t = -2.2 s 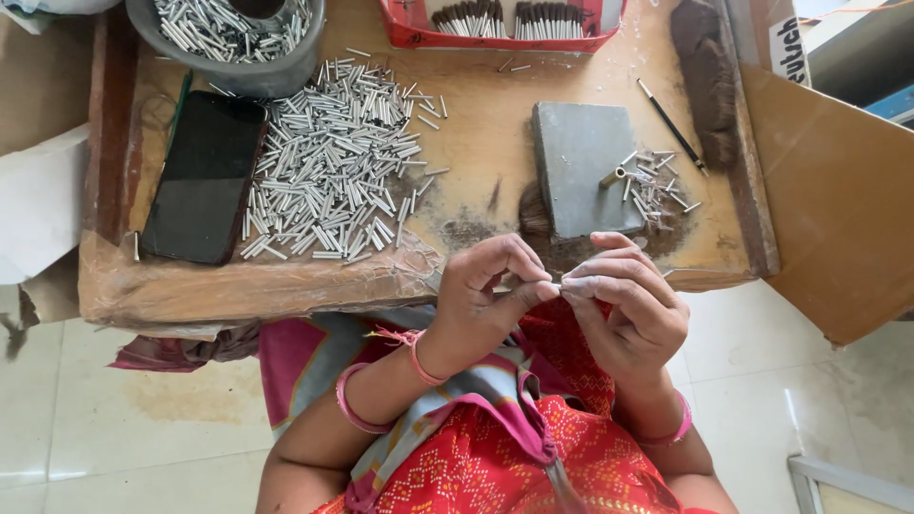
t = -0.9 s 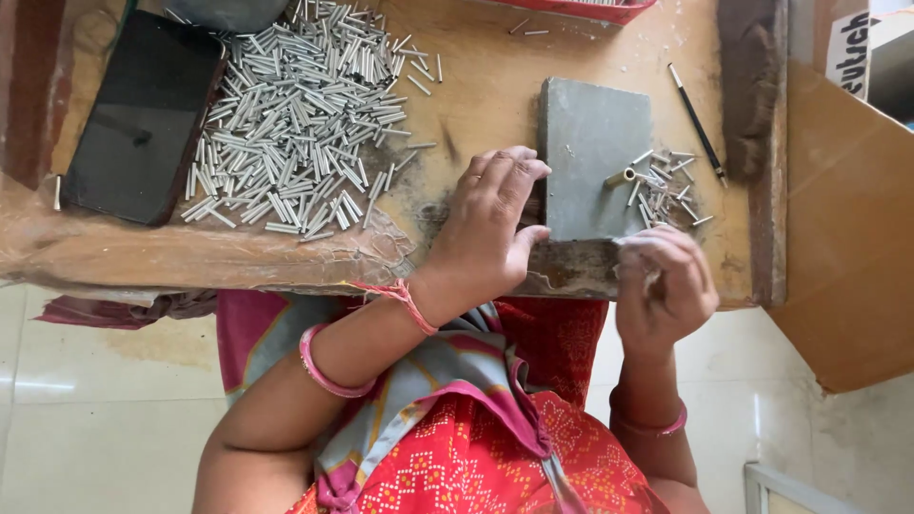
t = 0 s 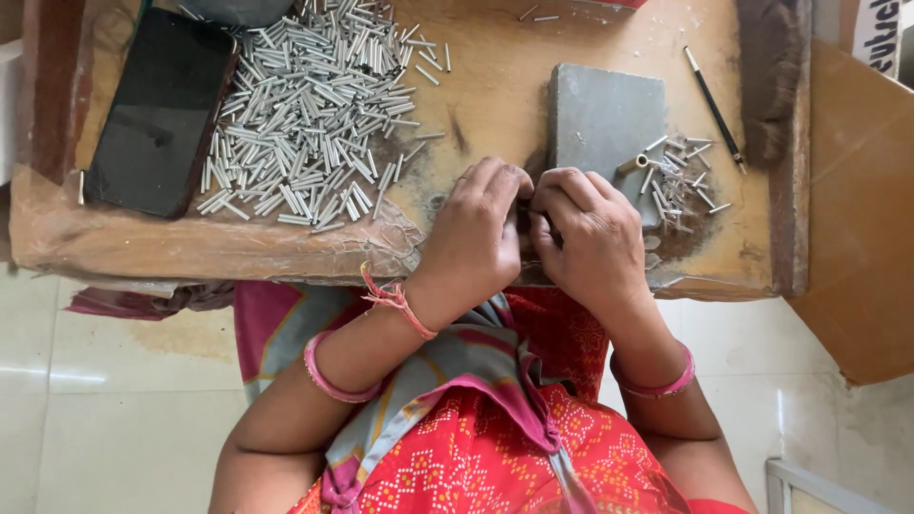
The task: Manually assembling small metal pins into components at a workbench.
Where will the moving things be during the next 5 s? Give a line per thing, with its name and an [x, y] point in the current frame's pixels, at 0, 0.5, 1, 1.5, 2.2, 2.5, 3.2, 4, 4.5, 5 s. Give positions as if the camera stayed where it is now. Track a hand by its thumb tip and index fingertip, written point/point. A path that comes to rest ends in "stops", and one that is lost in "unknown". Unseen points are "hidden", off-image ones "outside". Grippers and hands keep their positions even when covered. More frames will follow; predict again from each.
small silver metal tube: hidden hidden hidden hidden hidden hidden [551, 278] [554, 279] [558, 286] [564, 301]
tuft of brown bristles: hidden [537, 211] [574, 262] [551, 259] hidden hidden [559, 280] [564, 281] [576, 289] hidden
left hand: [510, 218]/[525, 194] [517, 220]/[525, 204] [560, 259]/[556, 249] [450, 155]/[479, 111] [527, 249]/[546, 234] [541, 270]/[558, 253] [538, 278]/[541, 273] [548, 286]/[535, 279] [548, 294]/[536, 283] [553, 303]/[544, 296]
right hand: [538, 218]/[538, 205] [573, 225]/[579, 217] [562, 279]/[567, 249] [560, 262]/[567, 254] [560, 255]/[558, 255] [569, 249]/[560, 247] [579, 288]/[582, 281] [573, 285]/[578, 282] [572, 299]/[579, 273] [576, 307]/[587, 300]

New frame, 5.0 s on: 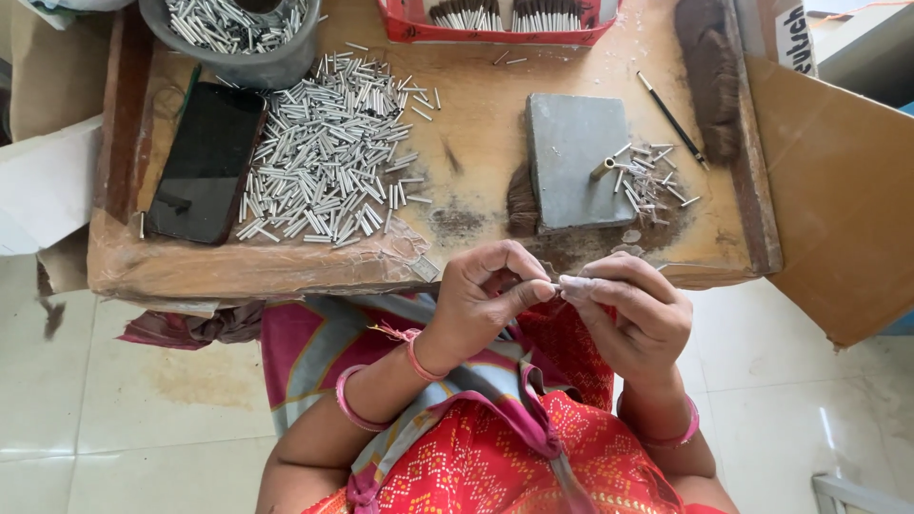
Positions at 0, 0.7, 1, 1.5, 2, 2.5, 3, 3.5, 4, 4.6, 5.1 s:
small silver metal tube: [556, 287] [561, 291] [558, 299] [558, 263] hidden hidden hidden hidden hidden hidden hidden
tuft of brown bristles: hidden hidden hidden hidden hidden hidden hidden [524, 199] [564, 260] [535, 263] [540, 267]
left hand: [547, 292]/[539, 287] [553, 297]/[541, 297] [555, 296]/[537, 292] [552, 265]/[542, 270] [523, 185]/[522, 165] [528, 144]/[533, 146] [506, 195]/[509, 180] [517, 213]/[521, 193] [550, 263]/[554, 259] [527, 263]/[523, 261] [447, 232]/[460, 204]
right hand: [566, 290]/[573, 280] [570, 290]/[580, 282] [559, 298]/[572, 292] [560, 267]/[566, 262] [634, 188]/[647, 188] [538, 199]/[533, 183] [525, 200]/[522, 187] [559, 202]/[558, 199] [574, 273]/[562, 262] [547, 263]/[549, 257] [552, 263]/[552, 258]

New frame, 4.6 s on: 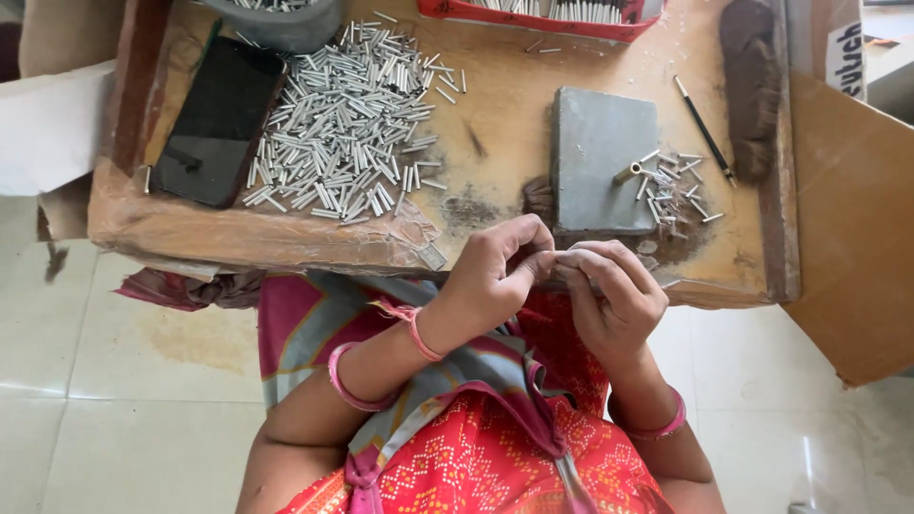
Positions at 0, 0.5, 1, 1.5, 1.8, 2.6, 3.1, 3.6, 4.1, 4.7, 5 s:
small silver metal tube: [433, 184] hidden hidden hidden [584, 277] [575, 291] [574, 296] [572, 300] [565, 295] stops
tuft of brown bristles: [554, 258] [558, 263] [569, 270] [581, 279] [589, 285] [580, 291] [584, 298] hidden hidden hidden hidden
left hand: [545, 257]/[542, 255] [465, 216]/[482, 188] [559, 258]/[573, 240] [574, 299]/[581, 278] [566, 292]/[576, 288] [564, 295]/[556, 289] [560, 304]/[552, 295] [563, 302]/[557, 299] [561, 296]/[547, 299] stops
right hand: [567, 259]/[571, 253] [571, 260]/[572, 255] [596, 256]/[585, 250] [585, 305]/[582, 289] [610, 303]/[613, 306] [590, 294]/[593, 291] [572, 305]/[582, 282] [582, 301]/[589, 290] [571, 299]/[578, 290] [577, 299]/[581, 297] [573, 300]/[578, 299]

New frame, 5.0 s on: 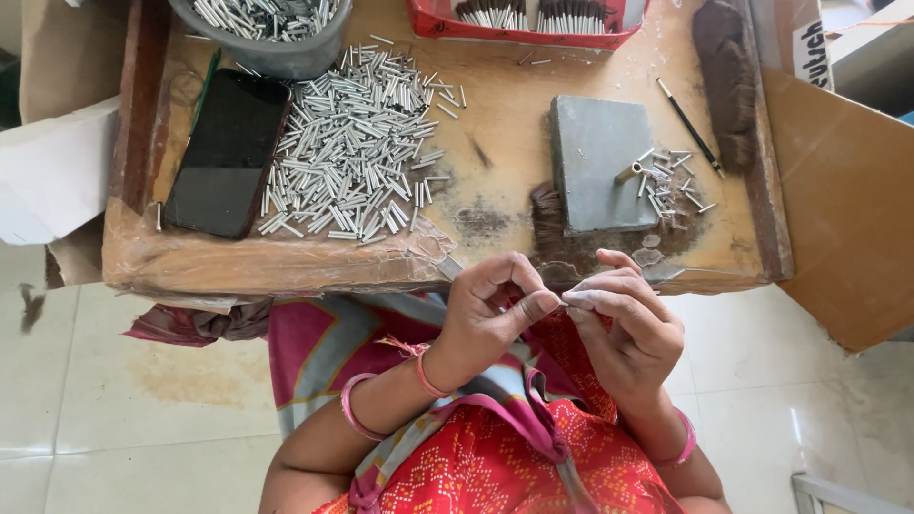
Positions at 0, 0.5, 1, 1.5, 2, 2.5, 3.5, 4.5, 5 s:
small silver metal tube: [563, 303] [568, 301] [586, 282] [589, 274] [599, 291] [591, 293] hidden hidden hidden
left hand: [554, 301]/[541, 305] [563, 292]/[542, 302] [582, 276]/[562, 282] [591, 272]/[579, 274] [589, 287]/[573, 298] [586, 295]/[571, 296] [544, 264]/[547, 163] [544, 195]/[536, 176] [532, 208]/[533, 194]
right hand: [571, 301]/[576, 299] [570, 301]/[581, 296] [583, 285]/[594, 282] [592, 280]/[601, 274] [609, 288]/[618, 283] [600, 291]/[608, 288] [704, 190]/[729, 182] [545, 211]/[539, 184] [550, 206]/[547, 195]

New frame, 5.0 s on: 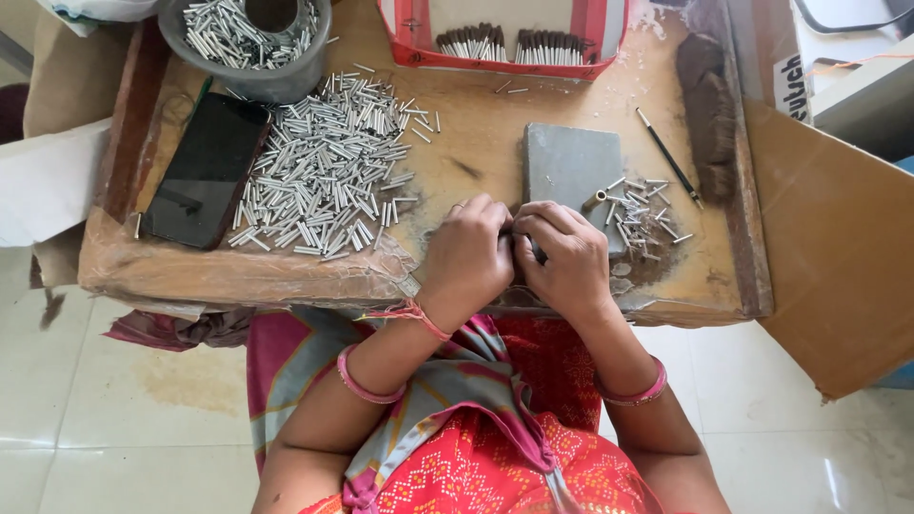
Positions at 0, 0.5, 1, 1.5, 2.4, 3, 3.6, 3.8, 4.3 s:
tuft of brown bristles: hidden [539, 251] [539, 272] [532, 276] [537, 281] [542, 299] [563, 287] [587, 256] [587, 246]
left hand: [506, 237]/[507, 223] [506, 242]/[512, 218] [532, 281]/[542, 256] [522, 286]/[531, 263] [531, 293]/[536, 273] [533, 302]/[530, 297] [559, 289]/[556, 294] [567, 226]/[589, 198] [595, 206]/[595, 197]
right hand: [521, 235]/[517, 224] [558, 249]/[555, 246] [552, 275]/[550, 267] [545, 283]/[543, 277] [548, 291]/[546, 285] [551, 301]/[542, 296] [565, 293]/[578, 288] [600, 258]/[596, 252] [592, 253]/[592, 246]

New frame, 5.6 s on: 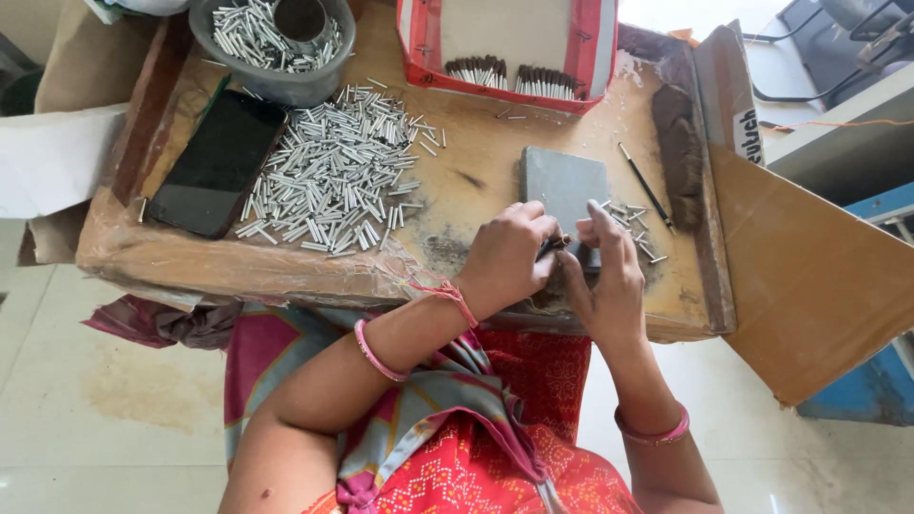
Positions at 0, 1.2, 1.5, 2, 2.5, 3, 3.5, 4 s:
right hand: [567, 255]/[585, 211] [573, 257]/[586, 227] [570, 259]/[578, 227] [572, 259]/[578, 226] [574, 258]/[578, 229] stops

